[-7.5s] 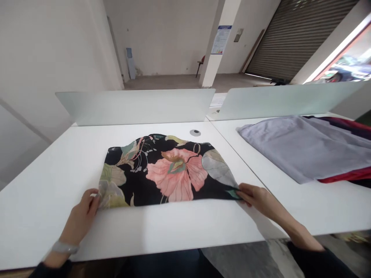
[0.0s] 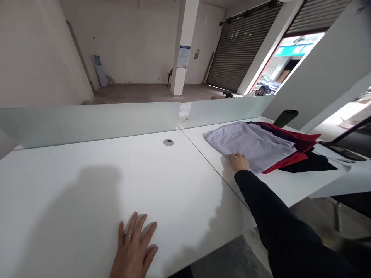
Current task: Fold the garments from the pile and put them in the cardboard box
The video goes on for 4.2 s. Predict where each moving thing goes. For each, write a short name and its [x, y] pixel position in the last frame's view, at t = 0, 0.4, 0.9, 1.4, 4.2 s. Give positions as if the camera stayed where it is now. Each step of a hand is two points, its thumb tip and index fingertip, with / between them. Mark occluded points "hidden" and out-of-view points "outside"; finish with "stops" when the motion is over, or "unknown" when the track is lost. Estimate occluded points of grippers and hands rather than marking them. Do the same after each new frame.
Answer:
lavender striped button-up shirt: hidden [226, 161] [213, 197] [207, 210] hidden
left hand: [150, 241]/[156, 224] [156, 233]/[161, 217] [198, 234]/[198, 224] [211, 257]/[209, 226] unknown

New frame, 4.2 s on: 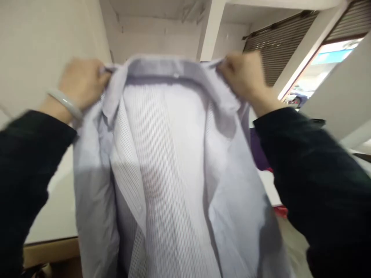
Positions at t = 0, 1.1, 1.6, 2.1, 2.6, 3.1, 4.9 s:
lavender striped button-up shirt: [174, 178] [174, 166] [183, 165] [198, 174] [204, 166] [214, 140] [166, 191]
left hand: [110, 77]/[102, 83] [133, 88]/[128, 95] [107, 86]/[100, 88] outside outside unknown
right hand: [214, 69]/[216, 74] [187, 88]/[189, 93] [212, 91]/[211, 89] [361, 141]/[369, 156] [363, 102]/[341, 108] unknown

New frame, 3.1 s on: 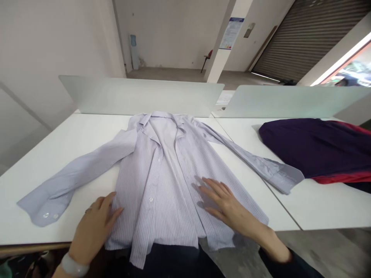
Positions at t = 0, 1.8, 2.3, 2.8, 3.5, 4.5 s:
lavender striped button-up shirt: [171, 181] [162, 184] [162, 187] [166, 181] [173, 178] [173, 178]
right hand: [205, 206]/[196, 189] [151, 120]/[150, 121] [166, 121]/[162, 121] [166, 123]/[162, 117] [175, 239]/[167, 209] [175, 217]/[169, 210]

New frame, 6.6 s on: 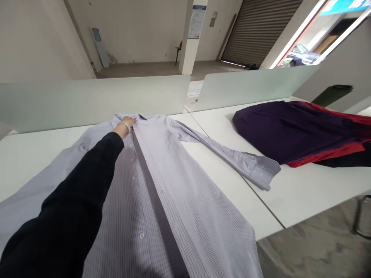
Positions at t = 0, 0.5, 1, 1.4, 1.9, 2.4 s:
lavender striped button-up shirt: [154, 197] [148, 194] [138, 203] [138, 203] [136, 206] [138, 201]
left hand: [141, 121]/[138, 120] [133, 126]/[132, 127] [124, 161]/[126, 157] outside outside outside

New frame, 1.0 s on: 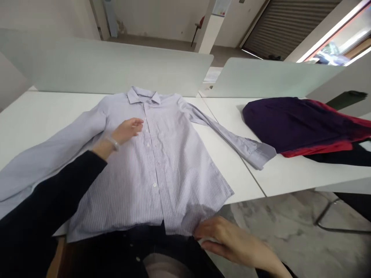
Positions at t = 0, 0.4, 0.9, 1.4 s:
left hand: [142, 127]/[144, 124] [150, 240]/[152, 235] [159, 238]/[154, 257] [165, 239]/[164, 246]
right hand: [201, 253]/[195, 253] [169, 248]/[162, 242] [158, 239]/[155, 251] [153, 241]/[156, 252]

